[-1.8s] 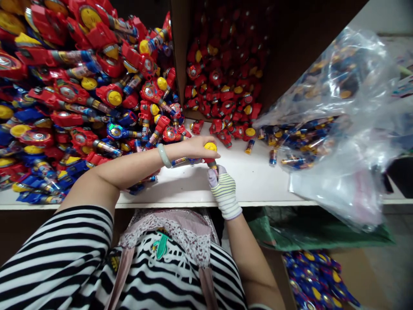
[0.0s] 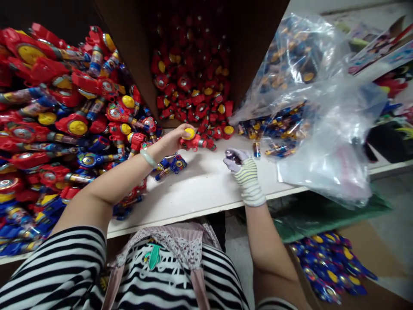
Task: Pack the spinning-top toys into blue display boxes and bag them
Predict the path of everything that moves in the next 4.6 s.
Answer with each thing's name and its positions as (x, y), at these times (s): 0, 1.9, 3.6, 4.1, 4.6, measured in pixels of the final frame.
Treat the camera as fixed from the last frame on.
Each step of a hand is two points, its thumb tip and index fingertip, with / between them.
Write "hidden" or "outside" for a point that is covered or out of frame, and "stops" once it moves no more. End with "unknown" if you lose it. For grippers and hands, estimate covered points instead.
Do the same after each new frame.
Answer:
red toy head with yellow cap: hidden (207, 142) (197, 165) outside hidden
blue printed toy handle: (257, 149) (257, 149) (207, 184) outside hidden
left hand: (191, 135)/(193, 130) (104, 14)/(94, 7) (199, 174)/(202, 156) outside unknown
right hand: (224, 158)/(227, 152) (246, 169)/(245, 166) (202, 179)/(198, 180) unknown

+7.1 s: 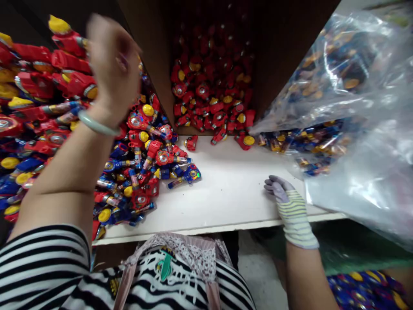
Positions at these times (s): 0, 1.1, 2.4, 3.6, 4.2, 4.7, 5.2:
red toy head with yellow cap: (191, 143) (211, 162) (178, 149) hidden hidden hidden hidden
blue printed toy handle: hidden (229, 179) (202, 167) hidden hidden hidden hidden
red toy head with yellow cap: (245, 141) (245, 141) (245, 141) hidden (224, 152) (214, 163) (211, 165)
blue printed toy handle: hidden hidden hidden hidden (258, 177) (230, 183) (222, 188)
left hand: (128, 35)/(131, 41) (217, 166)/(217, 157) (187, 147)/(187, 138) unknown
right hand: (269, 178)/(265, 174) (221, 181)/(221, 172) (196, 174)/(201, 165) (269, 143)/(274, 141) (254, 176)/(256, 171) (223, 182)/(226, 178) (216, 188)/(219, 188)

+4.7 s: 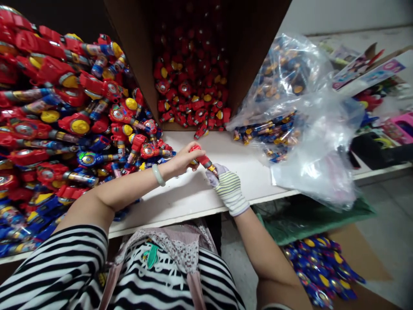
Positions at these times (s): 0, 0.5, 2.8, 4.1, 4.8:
blue printed toy handle: (213, 171) (206, 175) hidden hidden hidden
red toy head with yellow cap: (202, 130) (202, 130) (202, 130) (201, 144) (195, 157)
blue printed toy handle: hidden hidden hidden (226, 162) (202, 176)
left hand: (206, 152)/(201, 150) (203, 155)/(196, 153) (64, 7)/(54, 0) (209, 148)/(206, 138) (203, 165)/(203, 148)
right hand: (207, 170)/(209, 168) (200, 175)/(203, 176) (234, 133)/(239, 133) (229, 163)/(230, 155) (203, 169)/(195, 180)

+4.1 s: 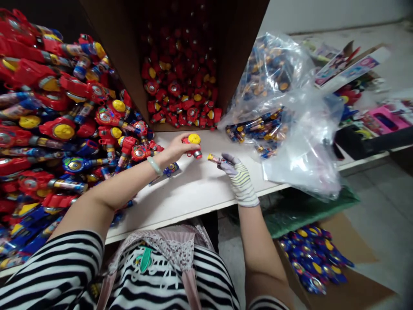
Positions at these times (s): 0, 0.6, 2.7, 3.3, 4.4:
red toy head with yellow cap: (192, 144) (187, 157) hidden hidden hidden
blue printed toy handle: (218, 160) (195, 176) hidden hidden hidden
red toy head with yellow cap: hidden hidden hidden (210, 144) (194, 157)
blue printed toy handle: hidden hidden hidden (229, 156) (211, 173)
left hand: (200, 148)/(198, 137) (195, 164)/(195, 147) (162, 85)/(164, 80) (206, 142)/(218, 136) (198, 162)/(200, 151)
right hand: (221, 161)/(222, 153) (196, 169)/(189, 180) unknown

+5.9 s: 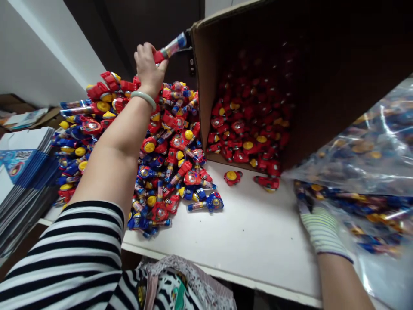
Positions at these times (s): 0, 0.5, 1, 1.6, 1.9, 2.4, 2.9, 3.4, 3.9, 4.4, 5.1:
red toy head with yellow cap: (232, 177) (232, 177) (249, 198) (243, 214) (238, 208) (173, 118) hidden hidden hidden hidden hidden
blue printed toy handle: hidden hidden (276, 223) (250, 233) (247, 229) (203, 109) hidden hidden hidden hidden hidden
red toy head with yellow cap: (267, 183) (267, 183) (267, 183) (267, 183) (267, 183) (267, 183) (267, 183) (270, 189) (250, 201) (247, 203) (241, 206)
blue printed toy handle: hidden hidden hidden hidden hidden hidden hidden (284, 221) (264, 225) (255, 225) (245, 234)
left hand: (171, 63)/(157, 53) (240, 175)/(238, 162) (245, 206)/(255, 194) (251, 215)/(252, 215) (243, 207)/(248, 206) (168, 110)/(170, 105) (171, 68)/(160, 53) (271, 197)/(278, 185) (258, 207)/(258, 195) (259, 211)/(256, 197) (249, 217)/(252, 202)
right hand: (299, 199)/(305, 193) (297, 196)/(304, 194) (277, 230)/(272, 217) (248, 233)/(242, 236) (238, 228)/(241, 228) (302, 208)/(307, 200) (309, 183)/(311, 181) (282, 213)/(281, 215) (260, 224)/(259, 216) (252, 223)/(247, 226) (248, 225)/(240, 229)

